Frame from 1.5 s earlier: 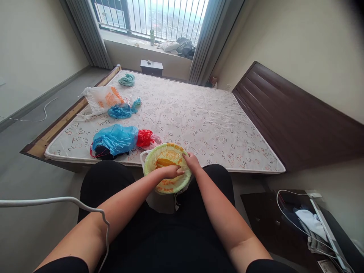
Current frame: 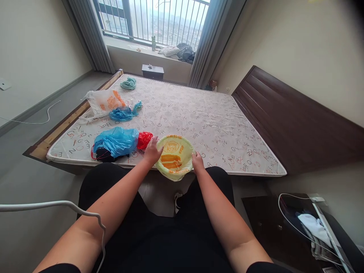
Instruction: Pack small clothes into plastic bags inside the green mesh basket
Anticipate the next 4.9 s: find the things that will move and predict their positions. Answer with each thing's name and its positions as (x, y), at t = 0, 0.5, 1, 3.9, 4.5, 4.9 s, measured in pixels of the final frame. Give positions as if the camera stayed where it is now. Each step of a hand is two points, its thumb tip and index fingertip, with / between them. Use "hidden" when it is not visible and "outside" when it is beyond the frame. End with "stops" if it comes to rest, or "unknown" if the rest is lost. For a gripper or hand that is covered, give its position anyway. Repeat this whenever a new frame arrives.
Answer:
small red garment: (144, 140) (144, 140) (144, 140) (145, 140) (156, 132) (161, 167)
left hand: (164, 147)/(162, 140) (172, 171)/(173, 169) (171, 170)/(171, 169) (147, 144)/(148, 145) (143, 136)/(143, 133) (168, 156)/(170, 155)
right hand: (192, 152)/(191, 149) (179, 160)/(179, 164) (186, 159)/(189, 148) unknown

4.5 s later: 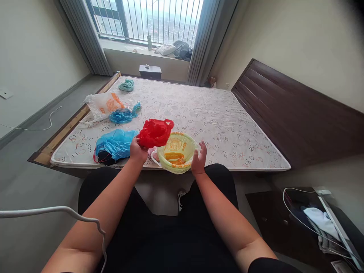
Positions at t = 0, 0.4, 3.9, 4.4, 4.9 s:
small red garment: (155, 133) (161, 167) (166, 165) (171, 166) (176, 163)
left hand: (142, 137)/(142, 135) (168, 156)/(170, 155) unknown
right hand: (195, 151)/(199, 144) (167, 174)/(166, 166) (165, 171)/(165, 174) (171, 168)/(171, 174) (181, 164)/(179, 166)

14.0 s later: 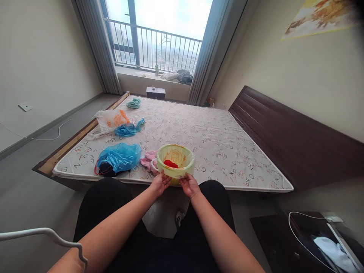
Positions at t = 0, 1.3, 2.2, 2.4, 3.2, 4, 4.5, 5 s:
right hand: (185, 173)/(186, 171) (191, 169)/(190, 169) (191, 170)/(194, 169) (191, 168)/(195, 168) (186, 168)/(190, 166) (186, 169)/(187, 168) stops

